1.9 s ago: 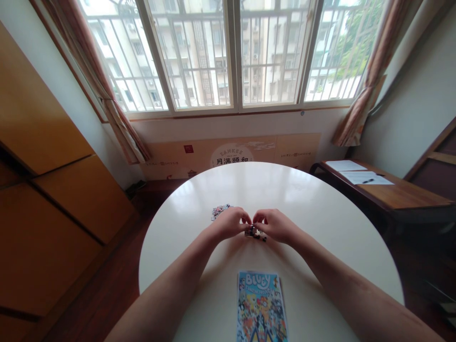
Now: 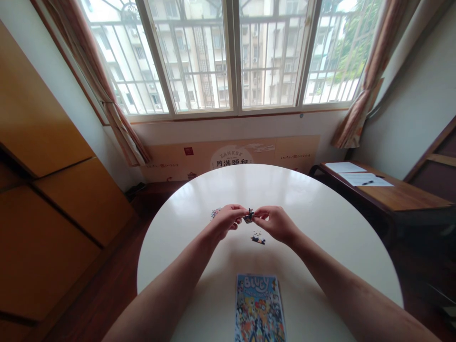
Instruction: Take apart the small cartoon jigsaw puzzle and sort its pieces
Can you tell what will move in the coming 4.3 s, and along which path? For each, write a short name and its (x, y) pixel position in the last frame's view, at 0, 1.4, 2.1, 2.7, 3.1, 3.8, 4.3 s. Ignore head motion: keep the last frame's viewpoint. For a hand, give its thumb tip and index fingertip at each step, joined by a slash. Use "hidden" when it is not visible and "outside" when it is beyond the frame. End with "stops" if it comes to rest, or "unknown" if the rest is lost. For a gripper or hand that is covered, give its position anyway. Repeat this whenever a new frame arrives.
left hand: (251, 214)/(246, 216) (226, 216)/(226, 220) (247, 211)/(246, 216) (246, 209)/(243, 216) (231, 215)/(226, 221) (247, 215)/(245, 219) (239, 213)/(236, 220)

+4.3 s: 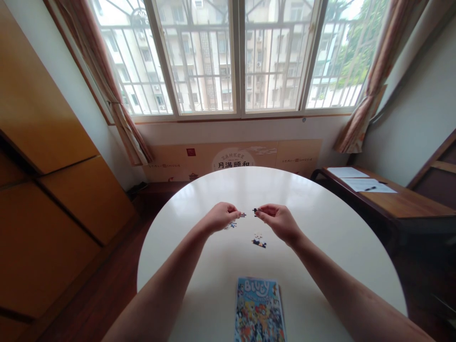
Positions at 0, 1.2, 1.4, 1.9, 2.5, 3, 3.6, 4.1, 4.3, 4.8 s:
dark chunk of joined jigsaw pieces: (256, 212) (252, 220) (251, 220) (251, 218) (254, 220) (254, 221) (254, 220) hidden hidden hidden
left hand: (241, 215)/(237, 222) (250, 218)/(247, 222) (249, 218)/(247, 222) (248, 215)/(246, 219) (236, 223)/(230, 229) (233, 216)/(228, 221) (252, 224)/(253, 223) (243, 217)/(246, 214) (231, 214)/(232, 214) (227, 213)/(232, 210)
right hand: (255, 214)/(256, 214) (252, 222)/(250, 223) (252, 223)/(250, 223) (252, 221)/(250, 210) (255, 220)/(252, 211) (254, 221)/(251, 212) (252, 220)/(251, 209) (256, 216)/(253, 208) (255, 226)/(251, 224) (259, 235)/(254, 234)

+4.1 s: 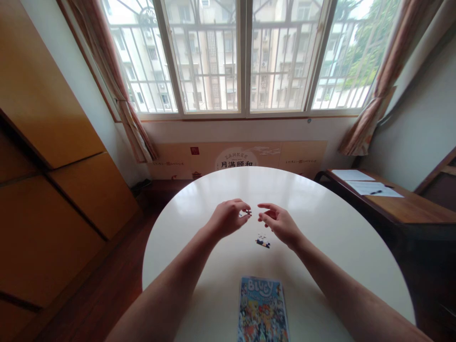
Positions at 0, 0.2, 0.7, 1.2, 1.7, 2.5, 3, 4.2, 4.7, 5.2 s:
dark blue and cream jigsaw strip: (263, 243) (263, 243) (263, 243) (263, 243) (263, 243) (261, 242) (265, 237) (271, 243) (263, 242) (242, 235)
small pale jigsaw piece: (261, 237) (261, 237) (260, 234) (263, 225) (266, 228) (243, 224) hidden hidden hidden hidden
left hand: (248, 216)/(250, 213) (235, 213)/(236, 212) (231, 212)/(236, 209) (240, 211)/(243, 211) (256, 228)/(264, 225) (235, 226)/(247, 225) (248, 219)/(254, 219) (238, 217)/(234, 225) (226, 216)/(222, 220) (202, 198)/(204, 199)
right hand: (260, 215)/(257, 208) (259, 226)/(255, 223) (263, 235)/(258, 234) (262, 227)/(257, 228) (273, 209)/(267, 206) (264, 242)/(259, 238) (271, 241)/(264, 239) (274, 240)/(268, 234) (271, 245)/(267, 246) (246, 235)/(244, 238)

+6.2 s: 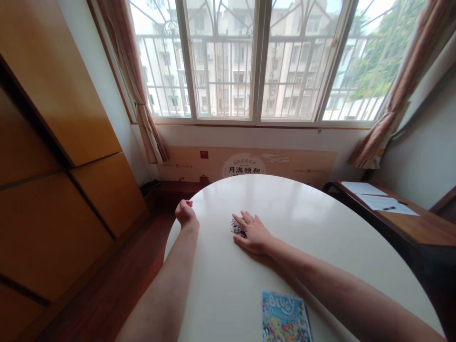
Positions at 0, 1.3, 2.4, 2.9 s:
Bluey cartoon picture card: (286, 323) hidden (276, 324) (245, 297)
pile of loose jigsaw pieces: (239, 227) (207, 199) (213, 201) (213, 201)
left hand: (185, 203)/(190, 203) (186, 201)/(191, 205) outside (246, 336)/(260, 305)
right hand: (234, 239)/(233, 216) (198, 201)/(204, 189) (294, 234)/(289, 222) (296, 235)/(291, 223)

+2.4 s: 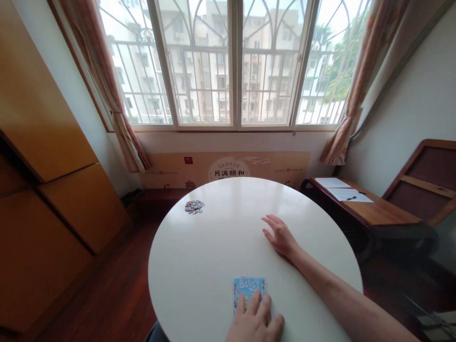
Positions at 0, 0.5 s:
Bluey cartoon picture card: (250, 304) (224, 287)
left hand: (278, 334)/(281, 321) (222, 315)/(235, 290)

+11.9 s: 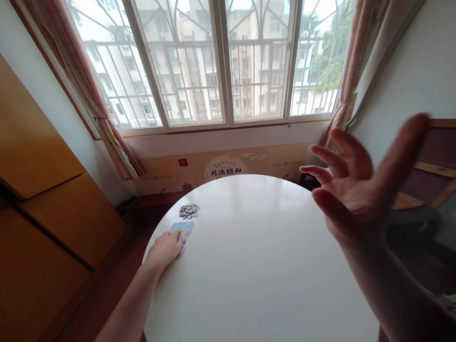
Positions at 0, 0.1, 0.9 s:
Bluey cartoon picture card: (179, 237) (179, 237) (241, 267)
left hand: (183, 238)/(180, 236) (184, 238)/(181, 236) (256, 286)/(246, 264)
right hand: (311, 192)/(393, 126) (304, 180)/(347, 142) (261, 229)/(252, 220)

